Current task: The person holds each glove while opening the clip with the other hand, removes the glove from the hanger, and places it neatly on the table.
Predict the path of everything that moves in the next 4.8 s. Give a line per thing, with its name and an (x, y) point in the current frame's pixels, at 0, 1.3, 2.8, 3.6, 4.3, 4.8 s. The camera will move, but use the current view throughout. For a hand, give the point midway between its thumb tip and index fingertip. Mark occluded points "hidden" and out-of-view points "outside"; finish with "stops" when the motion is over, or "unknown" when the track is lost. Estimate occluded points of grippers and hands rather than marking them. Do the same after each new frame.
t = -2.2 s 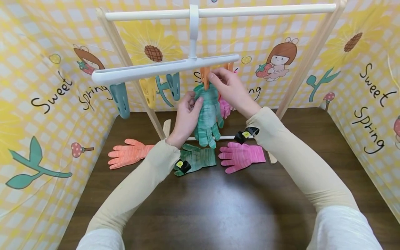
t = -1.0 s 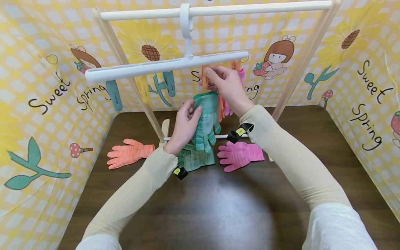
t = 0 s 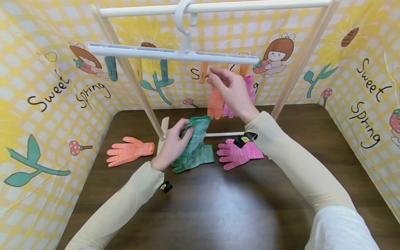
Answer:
green knit glove: (194, 140) (187, 186) (192, 190) stops
left hand: (188, 127) (199, 188) (201, 178) (205, 118) (214, 87) (210, 87)
right hand: (203, 74) (233, 106) (234, 110) (228, 87) (219, 81) (217, 80)

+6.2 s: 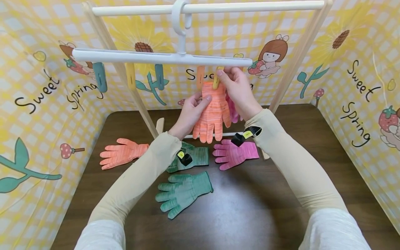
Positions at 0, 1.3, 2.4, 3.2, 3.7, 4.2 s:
orange knit glove: (212, 112) (198, 132) (160, 144) (123, 154) (130, 173) (124, 179)
left hand: (204, 94) (191, 124) (151, 137) (114, 152) (130, 175) (133, 179)
right hand: (211, 72) (211, 72) (217, 83) (237, 114) (241, 126) (243, 131)

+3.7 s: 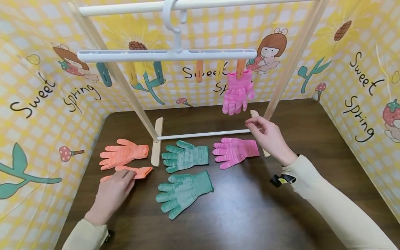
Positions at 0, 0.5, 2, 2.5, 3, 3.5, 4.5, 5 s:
orange knit glove: (128, 174) (122, 181) (118, 184) stops
pink knit glove: (238, 92) (238, 92) (238, 92) (238, 92) (238, 92) (240, 96) (243, 104) (244, 106)
left hand: (129, 176) (133, 180) (167, 152) (201, 123) (222, 92) (229, 90) (232, 97) (234, 99)
right hand: (240, 124) (242, 129) (244, 126) (246, 117) (246, 113) (248, 97) (234, 70) (235, 69)

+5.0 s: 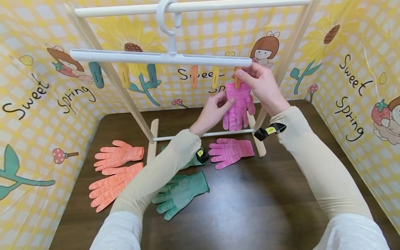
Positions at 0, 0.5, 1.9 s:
pink knit glove: (238, 106) (234, 122) (249, 174)
left hand: (228, 99) (223, 121) (236, 177)
right hand: (228, 71) (229, 71) (240, 112)

